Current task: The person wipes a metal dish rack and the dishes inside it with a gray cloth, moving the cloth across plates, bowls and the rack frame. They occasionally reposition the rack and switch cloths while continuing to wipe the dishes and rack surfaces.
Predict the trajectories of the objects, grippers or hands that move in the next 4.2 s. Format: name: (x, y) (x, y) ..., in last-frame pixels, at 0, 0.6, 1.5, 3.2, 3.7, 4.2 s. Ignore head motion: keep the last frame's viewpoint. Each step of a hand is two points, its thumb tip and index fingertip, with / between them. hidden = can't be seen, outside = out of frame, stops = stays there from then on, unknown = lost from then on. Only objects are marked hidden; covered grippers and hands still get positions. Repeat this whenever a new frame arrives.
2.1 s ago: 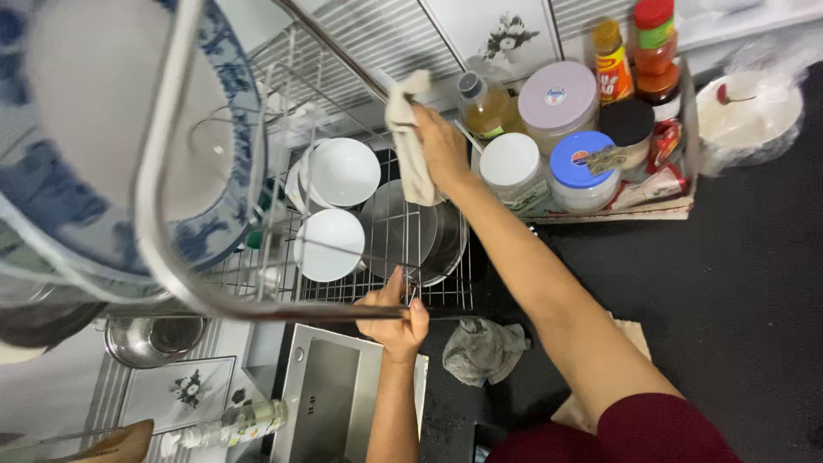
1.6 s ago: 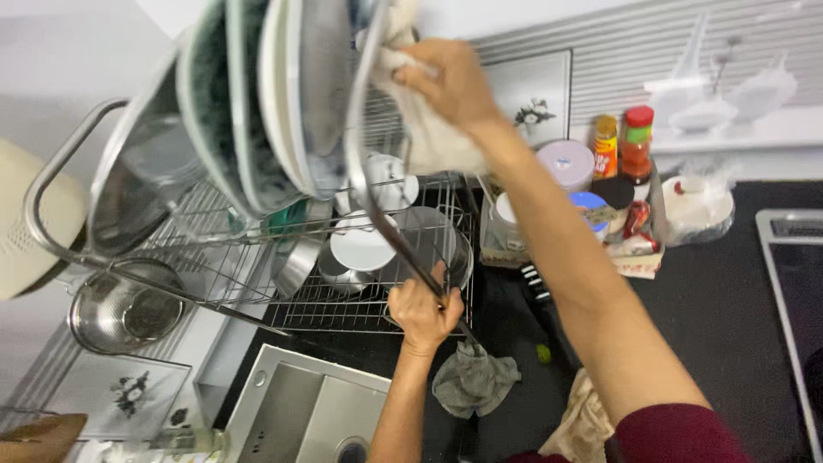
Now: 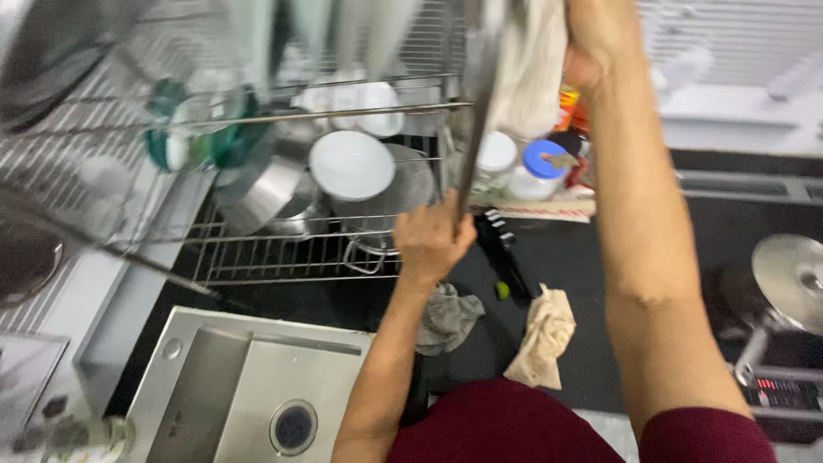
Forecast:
off-white cloth: (527, 71) (522, 105) (439, 199) hidden hidden (512, 162)
left hand: (467, 216)/(449, 193) (464, 219)/(442, 239) (450, 227)/(437, 225) (486, 211)/(466, 183) (477, 212)/(460, 187) (477, 223)/(457, 216)
right hand: outside (598, 58)/(560, 39) (425, 207)/(450, 188) unknown

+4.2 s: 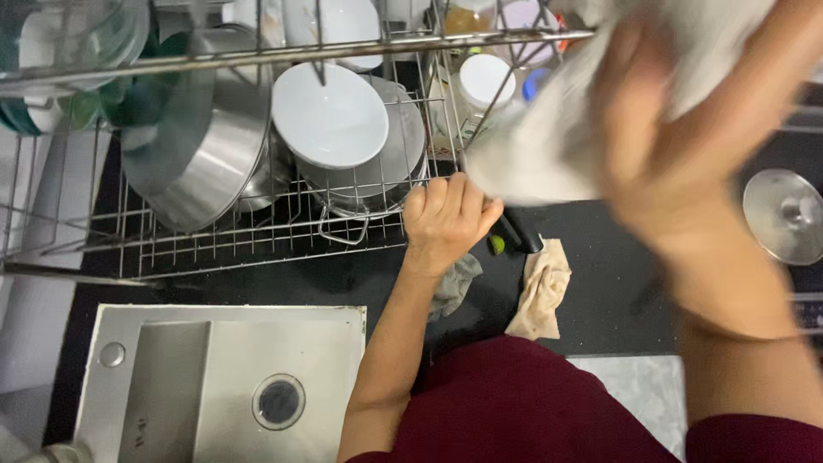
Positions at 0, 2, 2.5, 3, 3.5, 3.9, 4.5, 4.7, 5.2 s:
off-white cloth: (579, 122) hidden (401, 58) (487, 252) (419, 373) (363, 376) (372, 267) (368, 275) (380, 289)
gray cloth: (453, 286) (453, 286) (453, 286) (453, 286) (453, 286) (480, 247) (430, 161) (438, 204) (441, 227)
left hand: (493, 188)/(470, 181) (451, 223)/(411, 202) (449, 211)/(416, 190) (448, 268)/(406, 233) (394, 366)/(383, 345) (342, 353)/(331, 347) (340, 251)/(313, 225) (319, 252)/(300, 231) (323, 265)/(308, 238)

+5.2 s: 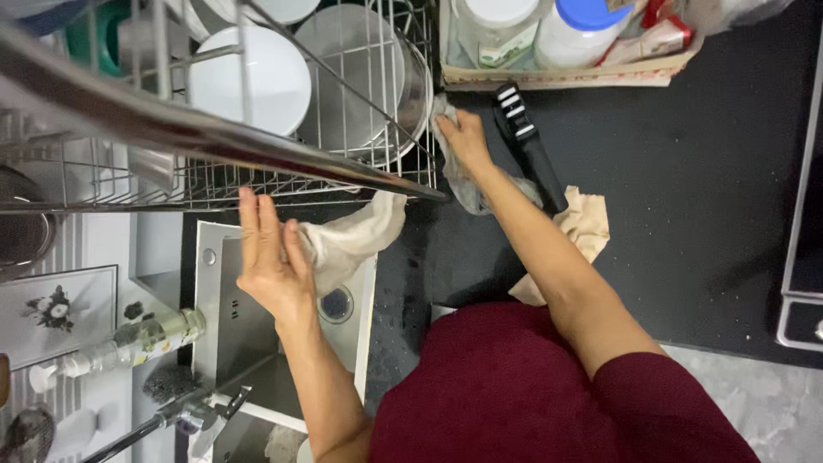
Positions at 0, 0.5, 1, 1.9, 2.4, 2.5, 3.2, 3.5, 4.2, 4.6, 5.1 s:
off-white cloth: (347, 244) (357, 232) (359, 233) (312, 256) (411, 326) (479, 386) (614, 300) (665, 299) (606, 328) (606, 328) hidden
gray cloth: (460, 167) (456, 175) (461, 183) (400, 136) (490, 131) (509, 107) (437, 150) (354, 291) (365, 255) (254, 188) (284, 114)
left hand: (289, 219)/(265, 196) (279, 219)/(267, 200) (281, 222)/(266, 196) (319, 153)/(306, 150) (443, 282)/(451, 272) (500, 296)/(505, 286) (636, 261)/(637, 241) (627, 257)/(627, 233) (333, 235)/(307, 211) (214, 162)/(210, 143) (159, 0)/outside
right hand: (429, 114)/(429, 113) (426, 104)/(417, 107) (425, 126)/(422, 139) (403, 128)/(412, 103) (511, 126)/(526, 90) (533, 106)/(562, 50) (476, 182)/(497, 100) (402, 293)/(386, 264) (371, 230)/(352, 196) unknown

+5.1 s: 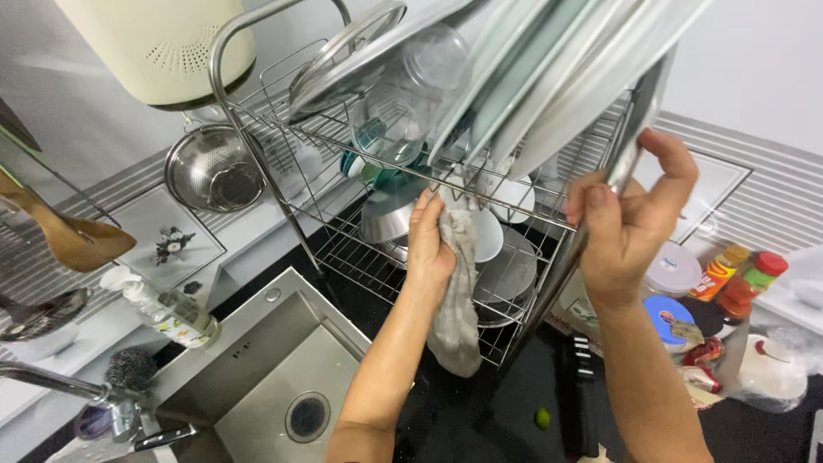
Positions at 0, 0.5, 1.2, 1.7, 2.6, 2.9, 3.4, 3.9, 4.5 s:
gray cloth: (457, 283) (461, 269) (452, 264) (473, 311) (492, 303) (465, 270) (447, 210) (484, 295) (376, 220)
left hand: (442, 198)/(445, 185) (442, 199)/(448, 186) (436, 234)/(434, 216) (538, 240)/(555, 216) (537, 240)/(547, 219) (483, 210)/(488, 192) (452, 208)/(461, 197) (499, 219)/(507, 201) (388, 184)/(370, 162)
right hand: (599, 184)/(645, 146) (614, 191)/(661, 150) (614, 189)/(659, 148) (595, 200)/(650, 160) (582, 213)/(641, 172) (584, 215)/(645, 170) (564, 224)/(620, 181) (585, 216)/(644, 177) (572, 222)/(629, 183)

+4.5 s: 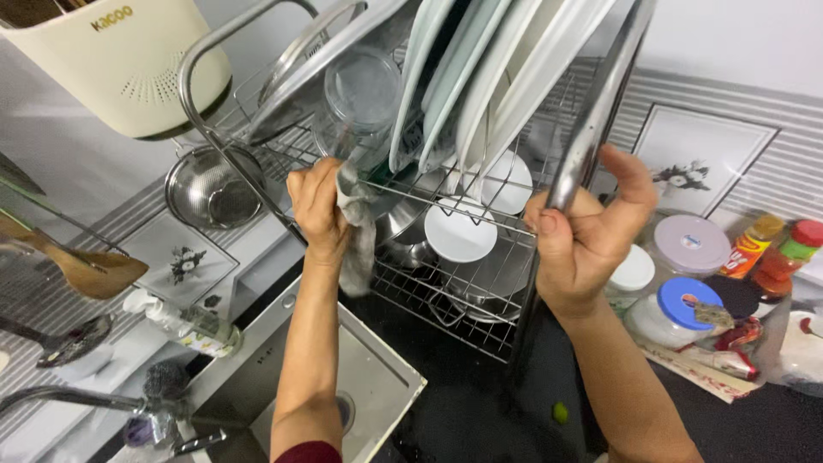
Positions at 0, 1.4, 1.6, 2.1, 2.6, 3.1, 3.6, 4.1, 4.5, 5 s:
gray cloth: (358, 225) (354, 236) (360, 268) (399, 337) (481, 423) (490, 231) (505, 224) (467, 260) (441, 260) (416, 248)
left hand: (365, 187)/(345, 166) (328, 179)/(330, 161) (303, 212)/(305, 192) (345, 280)/(346, 261) (454, 373)/(429, 317) (502, 238)/(475, 193) (506, 226)/(511, 191) (492, 202)/(495, 185) (448, 200)/(457, 182) (389, 186)/(392, 166)
right hand: (551, 211)/(612, 162) (540, 190)/(596, 149) (532, 213)/(592, 172) (438, 382)/(445, 359) (453, 371)/(459, 349) (532, 161)/(549, 151) (560, 174)/(559, 167) (585, 171)/(578, 155) (580, 173)/(572, 157) (549, 163)/(552, 159)

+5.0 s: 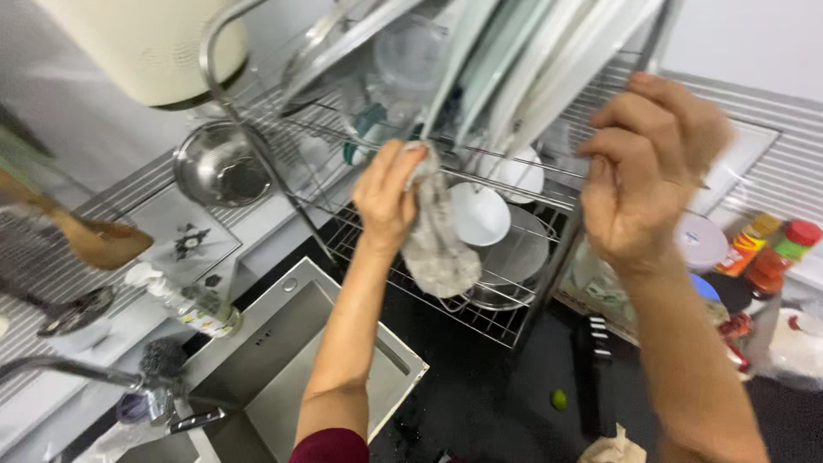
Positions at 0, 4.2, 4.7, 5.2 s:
gray cloth: (435, 231) (435, 246) (457, 260) (471, 275)
left hand: (410, 169)/(417, 148) (408, 203)/(399, 193) (435, 194)/(423, 191) (455, 203)/(447, 195)

